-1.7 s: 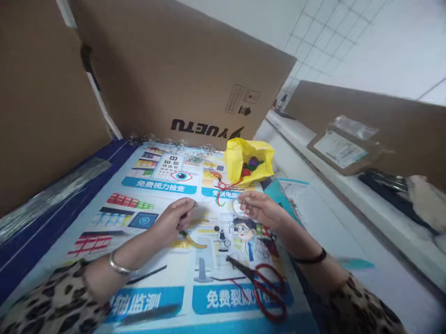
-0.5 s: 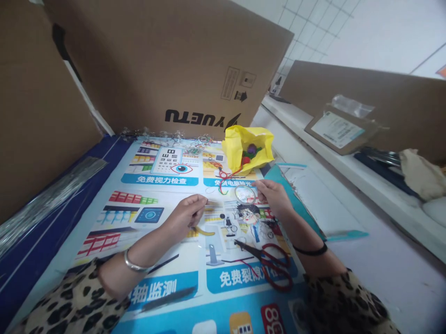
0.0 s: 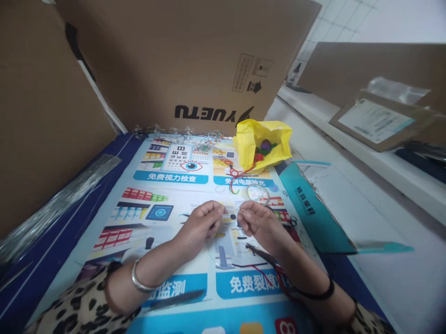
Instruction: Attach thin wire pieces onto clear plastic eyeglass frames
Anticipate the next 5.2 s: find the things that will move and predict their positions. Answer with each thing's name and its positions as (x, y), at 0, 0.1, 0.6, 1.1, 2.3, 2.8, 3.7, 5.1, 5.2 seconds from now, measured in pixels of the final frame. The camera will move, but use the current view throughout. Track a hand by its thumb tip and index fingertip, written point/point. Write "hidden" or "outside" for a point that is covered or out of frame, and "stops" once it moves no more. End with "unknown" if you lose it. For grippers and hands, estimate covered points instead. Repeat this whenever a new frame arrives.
thin wire strand with small clear pieces: (226, 210) (227, 213) (227, 213) (229, 214) (231, 222) stops
left hand: (225, 207)/(224, 217) (226, 209)/(225, 219) (227, 211)/(225, 220) (227, 212)/(225, 222) (230, 217)/(227, 231) (231, 217)/(237, 221) (230, 218)/(227, 228) stops
right hand: (245, 214)/(241, 209) (241, 216)/(239, 212) (241, 221)/(244, 216) (240, 220)/(242, 215) (233, 228)/(233, 220) (237, 227)/(231, 226) (276, 198)/(273, 201) (261, 192)/(259, 192) (259, 195)/(258, 195)

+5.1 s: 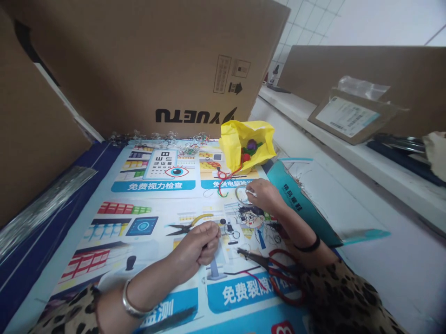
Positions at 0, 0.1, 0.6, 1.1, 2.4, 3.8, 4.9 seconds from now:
left hand: (219, 226)/(211, 238) (219, 226)/(213, 237) (214, 225)/(214, 239) (215, 225)/(212, 240) (225, 234)/(226, 244) (221, 230)/(222, 241) (221, 231)/(222, 245)
right hand: (249, 193)/(247, 193) (246, 196)/(246, 196) (231, 221)/(230, 227) (229, 224)/(227, 228) (228, 231)/(225, 237) (240, 217)/(237, 222) (234, 227)/(230, 226)

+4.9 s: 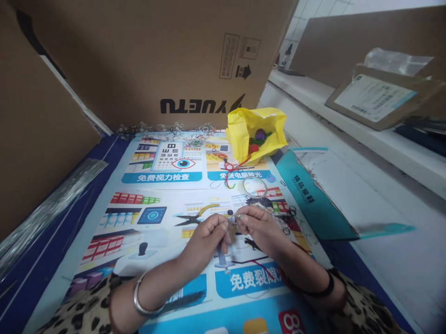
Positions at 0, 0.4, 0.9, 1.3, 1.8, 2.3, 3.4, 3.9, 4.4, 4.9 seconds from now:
thin wire strand with small clear pieces: (230, 225) (230, 224) (235, 231) (236, 233) (236, 233) (236, 232) (234, 235) stops
left hand: (228, 222)/(229, 235) (230, 223)/(229, 237) (236, 231)/(238, 241) (238, 233)/(237, 245) (237, 228)/(236, 237) (235, 227)/(236, 235) (236, 234)/(239, 245) (234, 233)/(237, 243) stops
right hand: (242, 218)/(237, 217) (239, 223)/(236, 223) (241, 233)/(237, 235) (239, 232)/(240, 237) (272, 186)/(269, 189) (267, 185)/(265, 188) (241, 225)/(237, 227) (242, 226)/(237, 226) (245, 225)/(240, 227) (242, 222)/(238, 227)

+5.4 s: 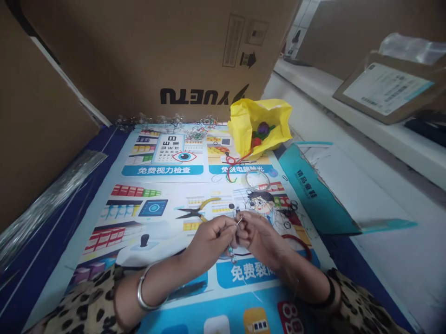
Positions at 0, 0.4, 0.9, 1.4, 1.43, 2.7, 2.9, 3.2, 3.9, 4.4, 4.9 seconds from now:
thin wire strand with small clear pieces: (236, 229) (235, 228) (237, 228) (238, 228) (238, 228) (237, 235) (241, 235) (239, 235) (240, 236) (238, 245) (237, 246)
left hand: (237, 228)/(239, 238) (235, 227)/(237, 235) (233, 228)/(236, 235) (234, 228)/(238, 235) (234, 228)/(238, 236) (243, 234)/(242, 242) (243, 234)/(245, 236) (243, 235)/(241, 242) (240, 234)/(235, 243) (240, 234)/(242, 245) (241, 236)/(242, 246)
right hand: (243, 214)/(240, 221) (244, 215)/(239, 220) (248, 219)/(244, 223) (246, 217)/(243, 224) (246, 217)/(243, 224) (246, 239)/(245, 241) (249, 237)/(249, 241) (247, 236)/(249, 240) (246, 241)/(243, 240) (267, 178)/(267, 181) (258, 187)/(261, 184)

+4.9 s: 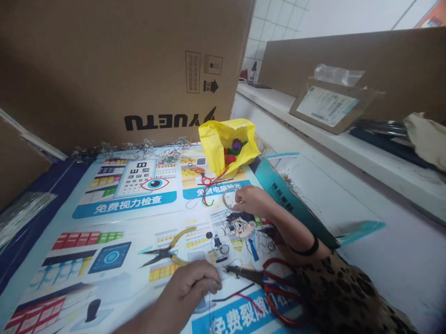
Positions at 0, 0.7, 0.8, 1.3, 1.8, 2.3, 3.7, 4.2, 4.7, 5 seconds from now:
thin wire strand with small clear pieces: (213, 292) (212, 293) (212, 293) (213, 294) (212, 294) (212, 295) (212, 291) (212, 274) stops
left hand: (217, 277)/(220, 291) (217, 279)/(221, 293) (218, 278)/(221, 292) (217, 278)/(221, 290) (216, 278)/(221, 290) (217, 278)/(221, 290) (213, 273)/(217, 288) (208, 266)/(210, 275) stops
right hand: (237, 207)/(239, 203) (241, 193)/(241, 195) (243, 194)/(242, 196) (237, 195)/(237, 197) (232, 193)/(228, 192) (229, 197)/(225, 198) (221, 256)/(217, 261) (220, 252)/(216, 263) (220, 258)/(215, 260) (221, 261)/(215, 260)

